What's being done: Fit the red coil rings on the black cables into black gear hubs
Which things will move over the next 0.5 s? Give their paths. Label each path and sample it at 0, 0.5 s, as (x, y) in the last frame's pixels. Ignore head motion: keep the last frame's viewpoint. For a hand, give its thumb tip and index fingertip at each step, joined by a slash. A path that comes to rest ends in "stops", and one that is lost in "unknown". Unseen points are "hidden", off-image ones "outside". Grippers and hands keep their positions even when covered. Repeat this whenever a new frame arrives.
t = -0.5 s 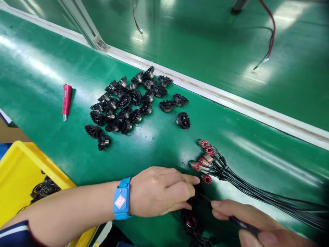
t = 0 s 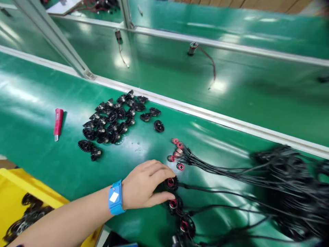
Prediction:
black gear hub: (171, 184) (173, 196)
black cable with red coil ring: (181, 185) (186, 195)
left hand: (176, 202)/(175, 177) (179, 185)/(175, 178)

